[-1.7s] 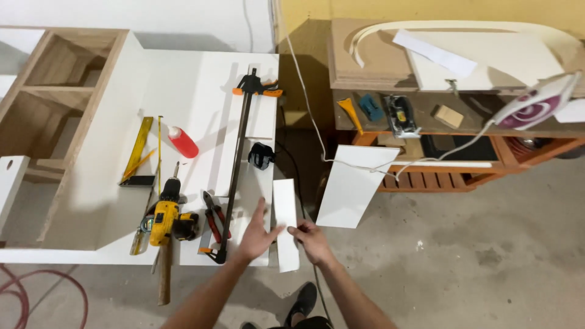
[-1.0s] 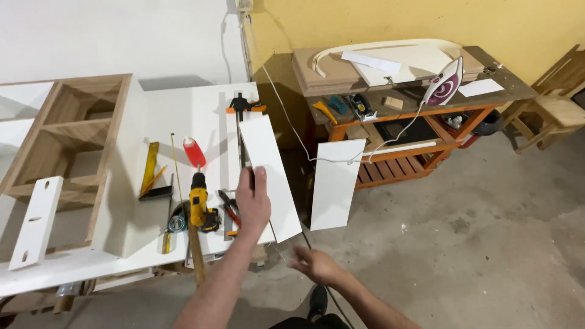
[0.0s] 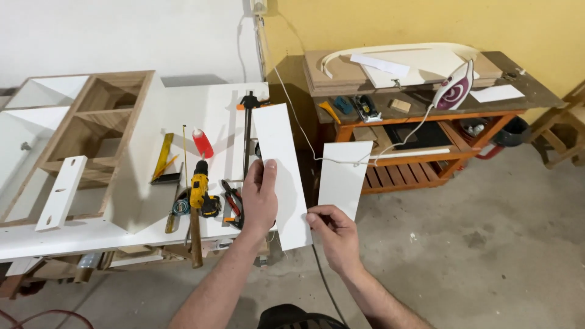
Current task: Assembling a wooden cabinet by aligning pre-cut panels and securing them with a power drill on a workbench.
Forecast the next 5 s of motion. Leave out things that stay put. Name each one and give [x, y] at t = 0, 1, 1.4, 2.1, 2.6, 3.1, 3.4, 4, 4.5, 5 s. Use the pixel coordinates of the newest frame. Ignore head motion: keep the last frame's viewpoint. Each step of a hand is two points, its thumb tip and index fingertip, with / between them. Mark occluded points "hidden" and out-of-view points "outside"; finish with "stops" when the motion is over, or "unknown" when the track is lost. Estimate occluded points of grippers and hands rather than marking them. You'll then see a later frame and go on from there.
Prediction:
white panel with three pocket holes: [282, 176] [271, 169] [259, 169] [265, 222] [271, 227] [303, 215] [326, 214] [205, 263] outside outside
left hand: [270, 162]/[272, 181] [254, 156]/[253, 182] [242, 160]/[248, 176] [260, 215]/[263, 222] [271, 213]/[252, 227] [300, 203]/[285, 219] [322, 204]/[307, 220] [192, 255]/[195, 254] outside outside
right hand: [311, 216]/[308, 213] [313, 247]/[313, 229] [287, 248]/[293, 231] [289, 181]/[304, 176] [313, 161]/[301, 166] [336, 170]/[333, 169] [352, 162]/[349, 166] [278, 265]/[268, 281] [121, 321]/[113, 316] outside

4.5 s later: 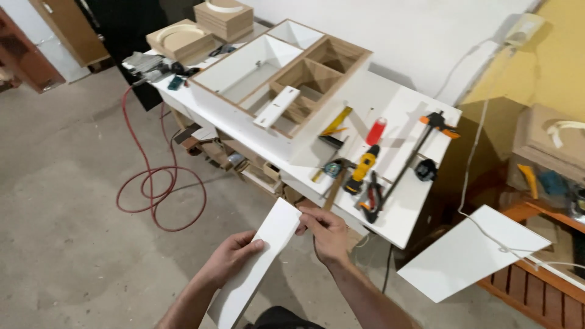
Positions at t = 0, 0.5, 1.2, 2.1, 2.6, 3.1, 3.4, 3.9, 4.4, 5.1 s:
white panel with three pocket holes: [257, 262] [173, 182] [178, 95] [179, 64] [202, 53] [237, 74] [245, 70] [253, 74] [270, 72] [265, 91]
white panel with three pocket holes: [277, 106] [277, 106] [274, 102] [280, 65] stops
left hand: [265, 242]/[267, 248] [158, 168]/[166, 183] [167, 76]/[177, 82] [177, 50]/[191, 63] [202, 47]/[215, 52] [226, 69]/[236, 64] [224, 54]/[229, 53] [226, 52]/[232, 52] [240, 81]/[249, 82] [250, 82]/[258, 89]
right hand: [302, 216]/[299, 209] [196, 226]/[192, 229] [272, 101]/[286, 103] [269, 62]/[279, 61] [249, 63]/[243, 72] [262, 84]/[260, 87] [274, 85]/[271, 86] [300, 93]/[281, 90] [284, 73]/[284, 70] [286, 91]/[300, 91]

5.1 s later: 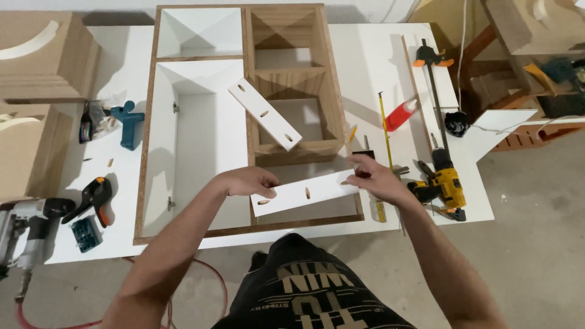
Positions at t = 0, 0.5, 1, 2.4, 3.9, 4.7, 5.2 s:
white panel with three pocket holes: [306, 193] [307, 205] stops
white panel with three pocket holes: [265, 113] [265, 113] [265, 113] [265, 113] [223, 135] [192, 215] [193, 218]
left hand: [278, 196]/[281, 188] [280, 204]/[283, 199] [277, 207]/[279, 205] [297, 233]/[294, 215] [226, 155]/[247, 120] [217, 225]/[225, 195] [216, 228]/[226, 199]
right hand: [347, 179]/[349, 157] [343, 190]/[339, 189] [338, 191]/[333, 195] [327, 233]/[326, 194] [308, 231]/[311, 197] stops

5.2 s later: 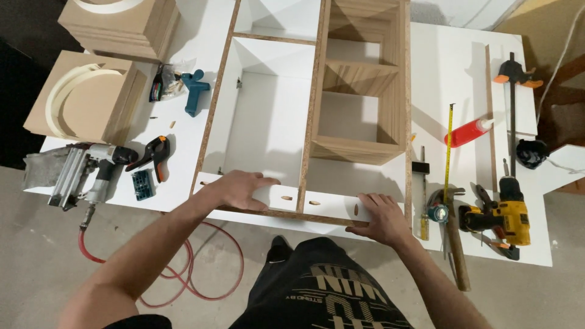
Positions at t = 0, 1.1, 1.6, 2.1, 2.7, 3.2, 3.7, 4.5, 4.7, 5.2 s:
white panel with three pocket holes: [354, 209] [354, 208] [354, 209] [354, 209] [357, 194] [248, 181] [248, 193] [246, 198] stops
white panel with three pocket holes: [246, 193] [246, 192] [246, 195] [246, 190] [230, 176] [137, 193] [107, 204] [195, 157] [270, 148] [343, 170]
left hand: [267, 208]/[278, 182] [266, 207]/[280, 180] [268, 209]/[280, 181] [269, 207]/[279, 178] [255, 189]/[257, 152] [163, 202]/[140, 157] [134, 212]/[112, 170] [221, 169]/[217, 128] [301, 164]/[302, 127] [370, 193]/[378, 164]
right hand: [351, 228]/[358, 199] [350, 227]/[359, 199] [350, 229]/[358, 199] [349, 226]/[358, 199] [353, 190]/[359, 185] [246, 178]/[251, 170] [243, 188]/[248, 181] [230, 218]/[250, 186] [233, 221]/[248, 185] [250, 203]/[254, 197]

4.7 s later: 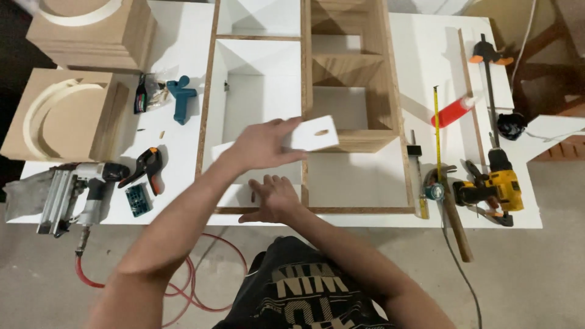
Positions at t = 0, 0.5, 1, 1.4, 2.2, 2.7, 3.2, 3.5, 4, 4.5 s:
white panel with three pocket holes: [253, 196] [252, 198] [257, 196] [300, 209] [423, 215] [409, 203] [361, 195] [350, 187] [377, 138] [369, 128]
white panel with three pocket holes: [274, 143] [344, 159] [297, 136] [222, 140] [230, 177] [210, 182] stops
left hand: [308, 155]/[303, 120] [374, 178]/[377, 149] [333, 149]/[327, 117] [253, 151]/[248, 117] [256, 190]/[254, 161] [216, 151]/[191, 161] [355, 193]/[349, 156] [369, 191]/[344, 180] [377, 156]/[373, 130] [377, 143]/[366, 119]
right hand: [242, 221]/[252, 184] [256, 202]/[260, 195] [239, 212]/[257, 186] [282, 225]/[304, 211] [417, 221]/[429, 209] [405, 213]/[415, 196] [351, 212]/[361, 178] [391, 201]/[400, 190] [425, 138]/[421, 148] [449, 184]/[445, 191]

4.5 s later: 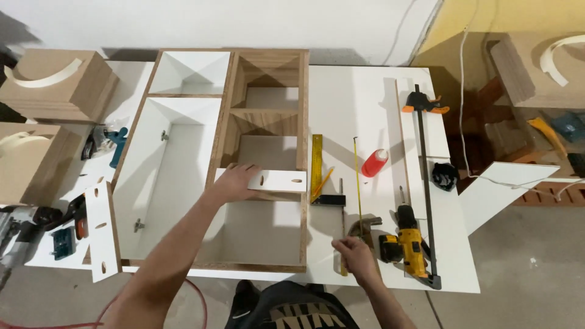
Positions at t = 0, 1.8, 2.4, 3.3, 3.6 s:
left hand: [265, 195]/[261, 171] outside outside outside outside
right hand: [335, 241]/[333, 248] [396, 191]/[394, 196] [391, 214]/[396, 209] [381, 210]/[390, 212] [379, 222]/[399, 214]

